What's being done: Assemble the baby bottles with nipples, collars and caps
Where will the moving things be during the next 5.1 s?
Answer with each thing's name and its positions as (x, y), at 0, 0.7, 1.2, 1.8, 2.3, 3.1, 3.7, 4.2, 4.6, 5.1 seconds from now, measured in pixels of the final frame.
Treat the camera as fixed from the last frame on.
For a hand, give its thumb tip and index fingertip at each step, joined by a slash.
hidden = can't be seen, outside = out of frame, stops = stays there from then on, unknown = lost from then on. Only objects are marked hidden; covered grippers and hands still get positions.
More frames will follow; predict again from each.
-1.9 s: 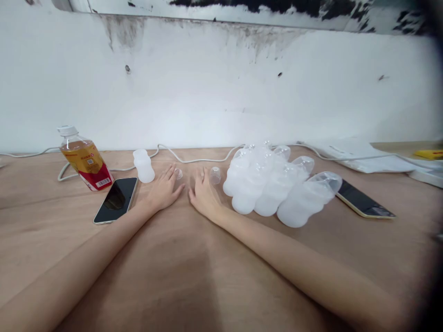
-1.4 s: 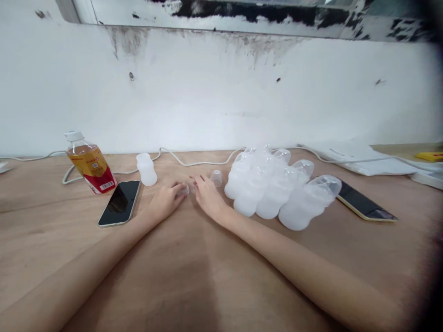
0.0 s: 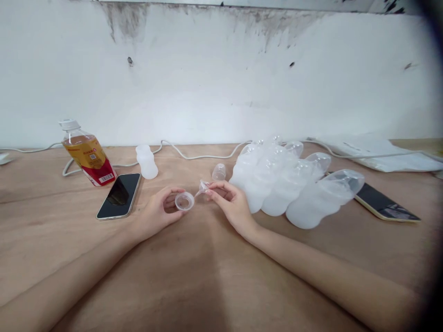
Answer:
translucent screw collar ring: (184, 201) (192, 206) (195, 205) (194, 206) (194, 204) (193, 207) (193, 205) (203, 196) (207, 198) (207, 192)
clear silicone nipple: (203, 187) (193, 205) (195, 208) (195, 209) (194, 208) (194, 201) (194, 199) (204, 193) (210, 195) (212, 190)
frosted baby bottle body: (146, 161) (146, 161) (146, 161) (146, 161) (146, 161) (146, 161) (146, 161) (148, 161) (173, 196) (180, 199)
left hand: (187, 211)/(186, 193) (194, 214)/(196, 196) (192, 207)/(192, 206) (192, 201)/(193, 204) (191, 204)/(190, 204) (188, 208)/(187, 206) (189, 207)/(188, 206) (159, 165)/(146, 154) (183, 209)/(177, 191) (184, 211)/(183, 186)
right hand: (208, 192)/(208, 191) (197, 206)/(194, 190) (198, 206)/(193, 202) (197, 203)/(191, 202) (198, 204)/(191, 202) (199, 209)/(195, 198) (198, 208)/(188, 193) (204, 191)/(200, 183) (212, 193)/(210, 182) (213, 192)/(210, 183)

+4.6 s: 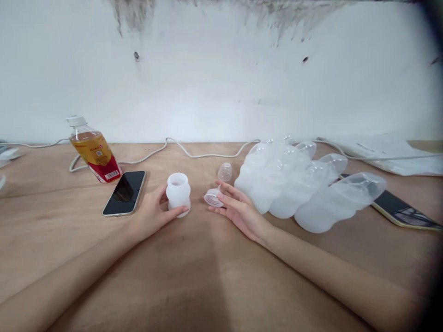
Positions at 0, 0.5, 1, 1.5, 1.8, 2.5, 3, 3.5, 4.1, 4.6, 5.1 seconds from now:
translucent screw collar ring: (214, 198) (214, 192) (212, 201) (211, 203) (212, 204) (211, 206) (209, 203) (212, 207) (182, 168) (184, 170) (190, 175)
clear silicone nipple: (216, 195) (219, 190) (220, 200) (220, 202) (222, 203) (221, 205) (219, 202) (205, 182) (190, 162) (193, 164) (198, 169)
clear dome cap: (225, 172) (225, 172) (225, 172) (225, 172) (225, 172) (225, 172) (225, 172) (226, 168) (226, 164) (204, 211) (215, 191)
frosted baby bottle body: (179, 195) (185, 198) (184, 204) (183, 205) (185, 206) (183, 207) (182, 205) (188, 210) (163, 181) (164, 182) (167, 186)
left hand: (188, 209)/(183, 190) (189, 211)/(188, 185) (187, 211)/(185, 198) (187, 211)/(185, 200) (188, 218)/(187, 199) (187, 217)/(187, 199) (186, 214)/(186, 197) (188, 219)/(191, 201) (171, 185)/(161, 175) (172, 186)/(164, 176) (175, 189)/(168, 180)
right hand: (218, 193)/(216, 181) (220, 193)/(216, 183) (211, 215)/(207, 188) (209, 216)/(205, 194) (209, 209)/(208, 194) (209, 220)/(208, 190) (207, 215)/(205, 191) (209, 201)/(213, 218) (203, 179)/(212, 163) (201, 224)/(191, 212) (217, 189)/(217, 181)

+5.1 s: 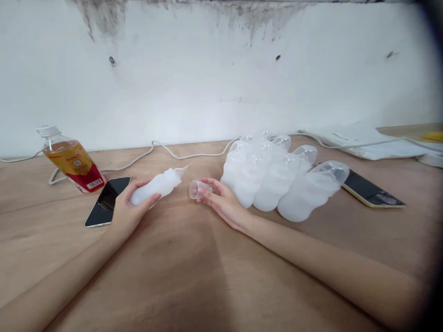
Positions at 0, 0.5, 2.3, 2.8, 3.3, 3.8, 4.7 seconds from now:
translucent screw collar ring: (174, 177) (183, 190) (203, 166) (226, 165) (231, 164) stops
clear silicone nipple: (182, 171) (193, 187) hidden hidden hidden hidden hidden
clear dome cap: (199, 191) (201, 187) (201, 161) (225, 159) (231, 159) stops
frosted baby bottle body: (152, 190) (159, 198) (204, 187) (224, 186) stops
left hand: (159, 193)/(152, 184) (167, 203)/(162, 191) (209, 199)/(207, 189) (228, 200)/(221, 184) (233, 200)/(225, 183) (235, 200)/(226, 181) unknown
right hand: (200, 189)/(201, 181) (199, 194)/(201, 177) (192, 250)/(168, 231) (186, 266)/(170, 275) (185, 265)/(170, 275) (184, 264)/(168, 271) (207, 253)/(189, 231)

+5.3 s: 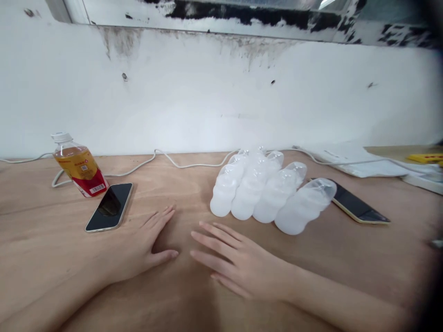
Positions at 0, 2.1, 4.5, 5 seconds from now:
smartphone in yellow case: (357, 205) (357, 205) (351, 198) (312, 209)

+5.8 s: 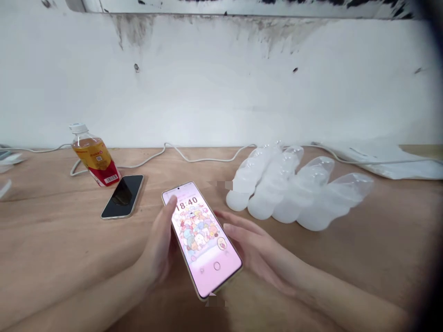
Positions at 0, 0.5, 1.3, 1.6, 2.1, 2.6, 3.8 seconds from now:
right hand: (217, 233)/(208, 211) (204, 277)/(198, 238) (214, 236)/(198, 240) (217, 228)/(195, 240) (211, 247)/(199, 239) (212, 243)/(198, 237) (212, 247)/(197, 237)

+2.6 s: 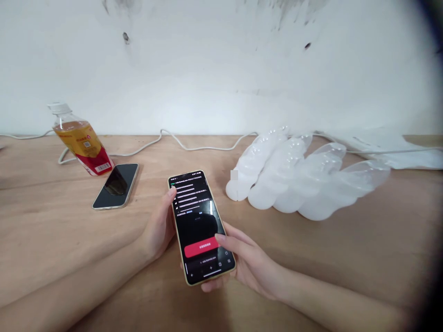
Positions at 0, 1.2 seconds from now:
left hand: (175, 186)/(200, 189) (183, 190)/(198, 191)

